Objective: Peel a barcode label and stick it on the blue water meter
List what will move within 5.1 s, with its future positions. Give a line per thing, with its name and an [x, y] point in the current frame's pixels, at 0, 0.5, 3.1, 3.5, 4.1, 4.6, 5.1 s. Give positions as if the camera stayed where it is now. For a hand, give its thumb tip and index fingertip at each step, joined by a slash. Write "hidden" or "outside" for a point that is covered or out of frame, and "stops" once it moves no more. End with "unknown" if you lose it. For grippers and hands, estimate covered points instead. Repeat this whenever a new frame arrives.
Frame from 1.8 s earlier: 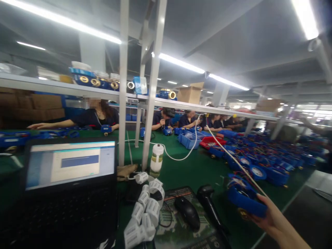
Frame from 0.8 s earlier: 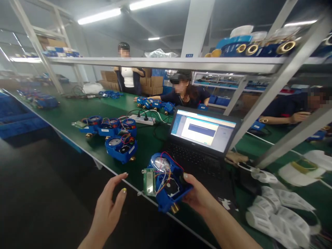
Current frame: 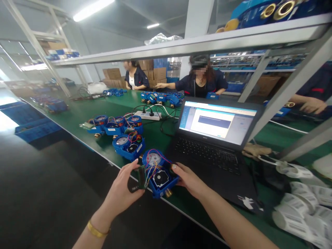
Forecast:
strip of white barcode labels: [303, 213] [303, 213] [303, 213] [303, 213] [320, 205] [326, 204] [319, 196]
left hand: [139, 187]/[136, 161] [129, 165]/[142, 174] unknown
right hand: [172, 165]/[168, 168] [180, 174]/[174, 169] outside outside outside outside outside

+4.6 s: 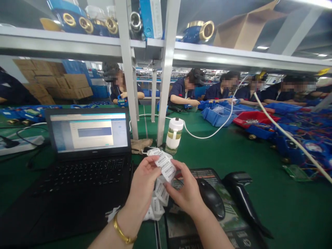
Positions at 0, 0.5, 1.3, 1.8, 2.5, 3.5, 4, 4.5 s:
strip of white barcode labels: [161, 183] [156, 180] [159, 185] [165, 171] [160, 173] [157, 170] [159, 185] [155, 199]
single barcode label: hidden hidden hidden hidden hidden [165, 185] [121, 222] outside
left hand: [165, 169]/[159, 159] [143, 149]/[140, 142] [160, 165]/[152, 150] [171, 184]/[156, 162] [166, 185]/[162, 173] [156, 183]/[164, 181] [142, 198]/[142, 176] unknown
right hand: [170, 182]/[171, 162] [172, 181]/[171, 167] [172, 181]/[172, 168] [183, 173]/[185, 163] [175, 180]/[174, 178] [173, 180]/[171, 181] unknown

